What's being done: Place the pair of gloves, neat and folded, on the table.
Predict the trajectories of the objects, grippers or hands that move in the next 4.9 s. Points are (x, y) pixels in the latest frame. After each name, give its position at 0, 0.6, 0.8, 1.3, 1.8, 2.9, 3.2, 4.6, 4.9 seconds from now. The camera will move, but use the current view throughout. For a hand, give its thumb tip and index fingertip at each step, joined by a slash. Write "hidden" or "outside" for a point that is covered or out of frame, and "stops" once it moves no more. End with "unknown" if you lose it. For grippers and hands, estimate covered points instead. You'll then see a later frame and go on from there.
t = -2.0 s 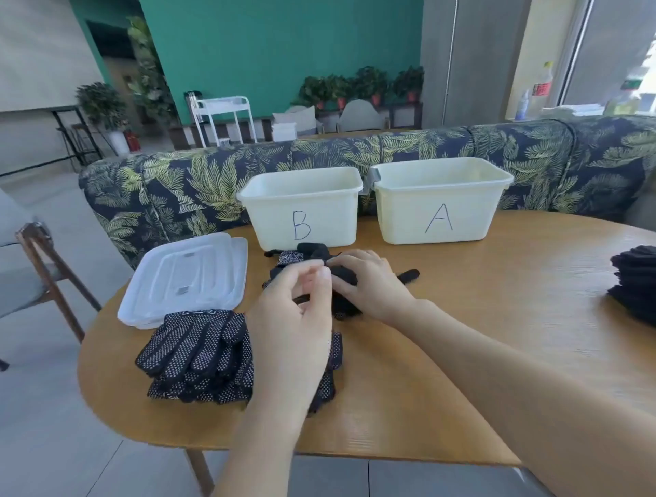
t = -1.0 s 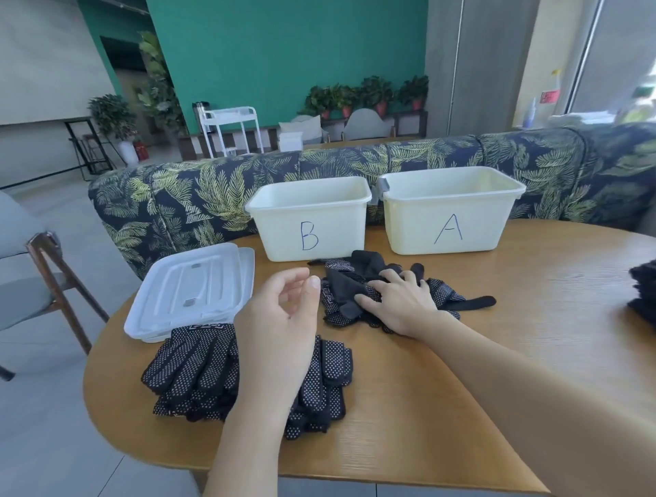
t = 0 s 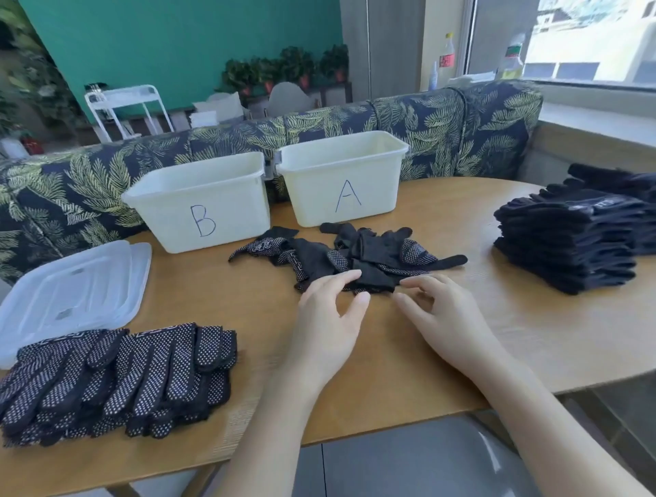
black dotted work glove: (343, 268) (343, 268) (343, 268) (342, 280) (334, 289) (328, 277) (335, 285) (385, 318) (375, 347)
left hand: (364, 291)/(360, 267) (373, 284)/(365, 264) (361, 281)/(359, 256) (340, 294)/(336, 271) (325, 297)/(329, 286) (316, 279)/(306, 243) (330, 284)/(322, 244) (366, 290)/(367, 273) (352, 324)/(349, 294)
right hand: (398, 297)/(398, 287) (398, 294)/(397, 280) (399, 280)/(400, 266) (365, 275)/(352, 273) (347, 300)/(349, 285) (351, 272)/(355, 251) (354, 270)/(348, 269) (397, 315)/(401, 319) (391, 369)/(392, 344)

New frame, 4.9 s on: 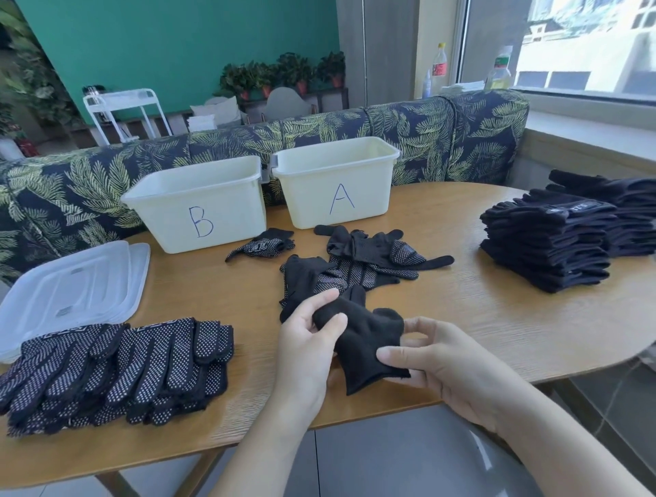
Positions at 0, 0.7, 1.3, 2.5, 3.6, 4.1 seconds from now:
black dotted work glove: (364, 340) (381, 359) (369, 362) (365, 353) stops
black dotted work glove: (305, 279) (305, 279) (305, 279) (300, 268) (316, 310) (337, 295)
left hand: (344, 319)/(341, 291) (357, 335)/(353, 297) (354, 338)/(351, 310) (289, 262)/(286, 237) (313, 265)/(320, 252) (333, 265)/(336, 253)
right hand: (379, 359)/(380, 338) (387, 346)/(388, 319) (375, 345)/(364, 308) (351, 295)/(349, 272) (341, 281)/(341, 268) (356, 263)/(356, 248)

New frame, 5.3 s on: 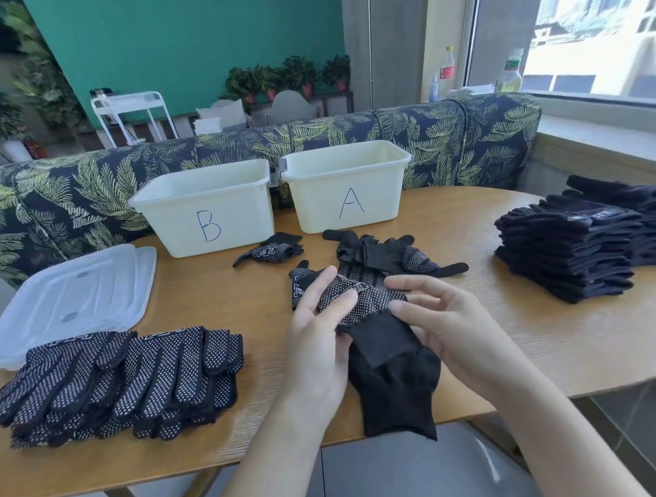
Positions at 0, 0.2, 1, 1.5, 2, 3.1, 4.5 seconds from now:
black dotted work glove: (361, 313) (364, 317) (392, 363) (393, 368) (394, 367) (383, 367) (388, 366)
left hand: (360, 294)/(345, 265) (366, 310)/(356, 269) (393, 359)/(374, 300) (395, 376)/(382, 308) (396, 379)/(385, 306) (354, 334)/(354, 301) (381, 350)/(365, 311)
right hand: (391, 305)/(384, 285) (384, 311)/(377, 289) (406, 386)/(413, 313) (411, 373)/(417, 327) (422, 359)/(427, 336) (384, 390)/(380, 360) (392, 314)/(393, 310)

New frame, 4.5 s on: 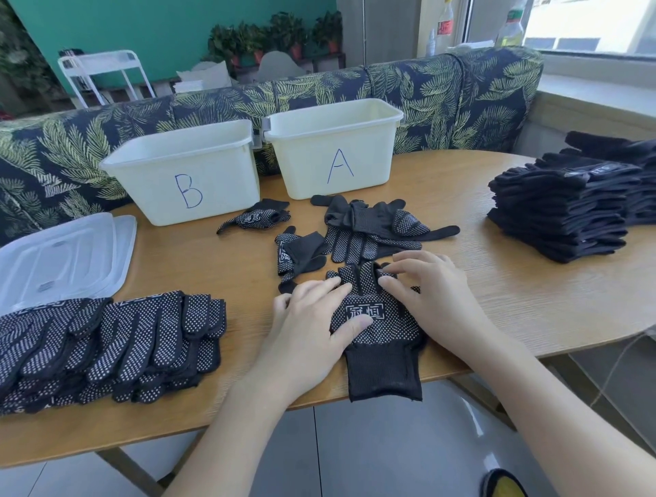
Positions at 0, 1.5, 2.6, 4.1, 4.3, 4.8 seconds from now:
black dotted work glove: (375, 328) (376, 327) (375, 329) (373, 329) (374, 327) (379, 315)
left hand: (368, 311)/(353, 274) (368, 311)/(351, 271) (364, 308)/(340, 277) (370, 376)/(370, 358) (381, 387)/(372, 345) (366, 332)/(364, 328)
right hand: (380, 277)/(381, 273) (374, 263)/(376, 257) (347, 266)/(345, 264) (388, 415)/(382, 362) (391, 380)/(386, 362) (401, 339)/(405, 336)

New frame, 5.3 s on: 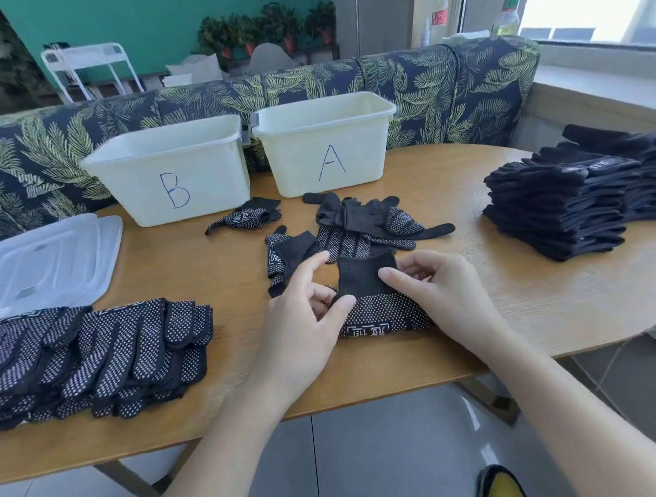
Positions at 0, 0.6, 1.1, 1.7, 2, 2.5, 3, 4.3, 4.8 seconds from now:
black dotted work glove: (374, 302) (374, 305) (371, 307) (350, 332) (320, 342) (186, 325) (106, 322) (125, 331) (125, 331)
left hand: (353, 296)/(332, 249) (353, 302)/(360, 291) (373, 337)/(366, 306) (330, 306)/(328, 281) (290, 339)/(259, 274) (141, 340)/(135, 311) (47, 329)/(37, 305) (243, 263)/(242, 247) (306, 278)/(302, 266)
right hand: (383, 271)/(389, 278) (379, 283)/(387, 271) (381, 323)/(377, 318) (383, 303)/(361, 270) (349, 313)/(331, 286) (217, 301)/(194, 270) (100, 321)/(115, 267) (320, 315)/(324, 303) (340, 306)/(342, 298)

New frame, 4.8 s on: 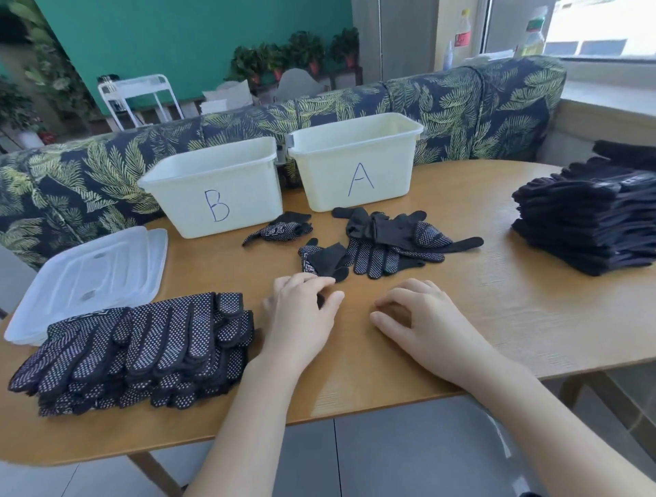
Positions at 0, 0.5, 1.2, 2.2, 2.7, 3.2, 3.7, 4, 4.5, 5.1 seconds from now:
black dotted work glove: (324, 262) (337, 280) (368, 321) (398, 324) (379, 328) (371, 335) stops
black dotted work glove: (282, 229) (282, 229) (282, 229) (282, 229) (282, 229) (282, 229) (282, 229) (282, 229) (282, 229) (310, 243)
left hand: (339, 287)/(334, 276) (334, 273)/(335, 266) (364, 302)/(368, 262) (358, 343)/(349, 283) (320, 281)/(311, 249) (336, 278)/(344, 254) (357, 312)/(345, 293) (346, 277)/(333, 253) (320, 228)/(303, 226) (306, 217)/(291, 202)
right hand: (373, 313)/(374, 307) (381, 290)/(374, 279) (383, 290)/(396, 294) (423, 296)/(429, 285) (414, 323)/(427, 310) (391, 322)/(410, 318) (377, 341)/(374, 316) (380, 313)/(382, 296) (384, 298)/(387, 288) (383, 298)/(388, 285)

